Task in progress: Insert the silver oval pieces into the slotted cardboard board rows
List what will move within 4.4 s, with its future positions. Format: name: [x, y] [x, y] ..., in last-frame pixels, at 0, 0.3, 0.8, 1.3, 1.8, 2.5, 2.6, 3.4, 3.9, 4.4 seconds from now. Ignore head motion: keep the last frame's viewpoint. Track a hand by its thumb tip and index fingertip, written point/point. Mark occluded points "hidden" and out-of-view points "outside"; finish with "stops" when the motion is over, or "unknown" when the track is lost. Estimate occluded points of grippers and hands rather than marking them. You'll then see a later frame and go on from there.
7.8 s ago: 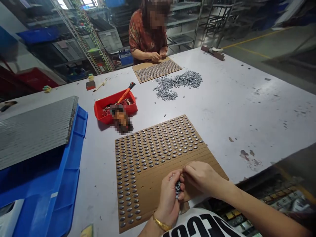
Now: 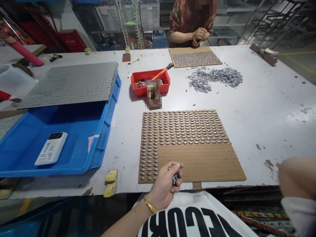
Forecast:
handful of silver oval pieces: [175, 178] [165, 173] [164, 176] [159, 175] [158, 174] [154, 173] [154, 174] [156, 174] stops
silver oval piece: hidden hidden [171, 165] [166, 161] [161, 159] [161, 147] stops
silver oval piece: hidden hidden hidden hidden hidden hidden hidden [153, 161] [160, 159] [163, 161]
left hand: [180, 164]/[180, 167] [170, 159]/[171, 162] [168, 163]/[168, 170] [163, 161]/[163, 167] [160, 161]/[163, 165] [155, 162]/[159, 165] [154, 162]/[159, 164] [157, 162]/[158, 162] [161, 159]/[161, 166] [157, 160]/[163, 165]

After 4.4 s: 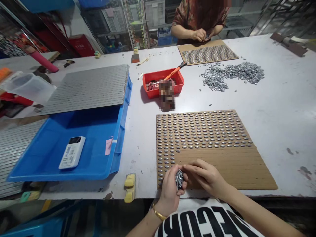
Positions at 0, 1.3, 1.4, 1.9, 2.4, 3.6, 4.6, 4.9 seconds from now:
handful of silver oval pieces: [179, 178] [183, 179] [184, 178] [187, 175] [188, 174] [190, 175] [194, 180] [195, 180]
silver oval piece: [184, 166] [185, 150] [185, 150] [185, 150] [185, 150] hidden hidden hidden
silver oval piece: hidden [188, 165] [189, 165] [194, 155] [191, 150] [192, 148] hidden hidden
silver oval piece: hidden hidden hidden hidden hidden [206, 159] [203, 151] [198, 149]
left hand: [178, 164]/[183, 170] [186, 165]/[187, 170] [187, 164]/[188, 170] [189, 164]/[193, 163] [189, 166]/[192, 163] [191, 164]/[194, 163] [200, 170]/[198, 169] [204, 174]/[201, 171]
right hand: [194, 173]/[183, 168] [194, 168]/[188, 167] [196, 168]/[189, 169] [199, 157]/[195, 158] [197, 154]/[190, 153] [209, 161]/[204, 160] [208, 153]/[204, 152] [202, 151]/[198, 152]

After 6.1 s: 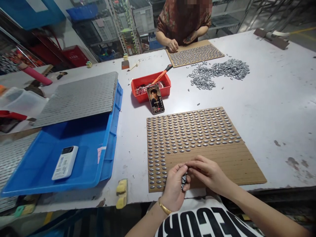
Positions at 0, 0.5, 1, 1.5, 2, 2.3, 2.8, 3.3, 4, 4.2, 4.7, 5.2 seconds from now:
handful of silver oval pieces: [184, 180] [185, 177] [186, 180] [185, 179] [185, 178] [185, 177] [191, 170] [195, 174] [199, 170] [200, 169] [205, 170] [204, 171]
silver oval piece: [187, 165] [198, 152] [197, 149] [195, 149] [195, 148] hidden hidden hidden hidden hidden hidden hidden
silver oval piece: hidden hidden hidden hidden [193, 168] [193, 168] [205, 153] [201, 147] hidden hidden hidden hidden
silver oval piece: hidden hidden hidden hidden hidden hidden hidden hidden [208, 162] [211, 161] [211, 159] [210, 145]
left hand: [188, 166]/[188, 168] [187, 164]/[187, 165] [192, 170]/[191, 166] [192, 171]/[190, 168] [191, 169]/[189, 167] [193, 169]/[190, 166] [193, 159]/[195, 158] [200, 162]/[200, 160] [209, 162]/[202, 164] [210, 160]/[206, 165] [209, 155]/[210, 163] [205, 160]/[205, 160]
right hand: [192, 169]/[185, 167] [203, 153]/[200, 152] [202, 151]/[198, 151] [199, 151]/[196, 152] [197, 150]/[195, 152] [202, 154]/[197, 151] [210, 156]/[205, 156] [207, 150]/[200, 151] [211, 163]/[206, 163] [213, 161]/[210, 164] [214, 165]/[209, 159] [216, 149]/[209, 149]

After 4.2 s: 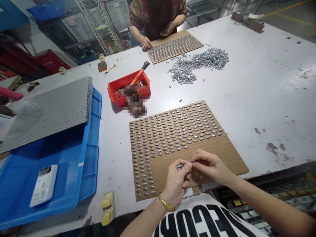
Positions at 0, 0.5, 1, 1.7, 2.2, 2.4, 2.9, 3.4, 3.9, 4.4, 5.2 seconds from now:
handful of silver oval pieces: [183, 172] [187, 174] [188, 173] [188, 174] [189, 176] [189, 173] [191, 169] [193, 169] [194, 169] [195, 171] [199, 170]
silver oval piece: [192, 163] [192, 162] [192, 145] [191, 144] [192, 144] [192, 145] hidden hidden hidden hidden hidden
silver oval piece: hidden hidden hidden hidden [194, 163] [196, 161] [200, 161] [202, 161] [197, 143] [198, 142] hidden
left hand: [191, 163]/[189, 167] [190, 157]/[193, 165] [188, 162]/[189, 161] [188, 163]/[192, 162] [193, 163]/[193, 159] [195, 162]/[193, 160] [200, 161]/[196, 160] [203, 161]/[199, 164] [194, 159]/[193, 157] [199, 157]/[198, 155] [205, 156]/[206, 156]
right hand: [194, 163]/[192, 166] [196, 166]/[190, 161] [198, 148]/[192, 148] [195, 148]/[193, 150] [197, 147]/[192, 147] [201, 158]/[197, 157] [204, 164]/[197, 162] [206, 162]/[203, 165] [203, 146]/[198, 147] [204, 145]/[197, 145] [214, 160]/[204, 155]

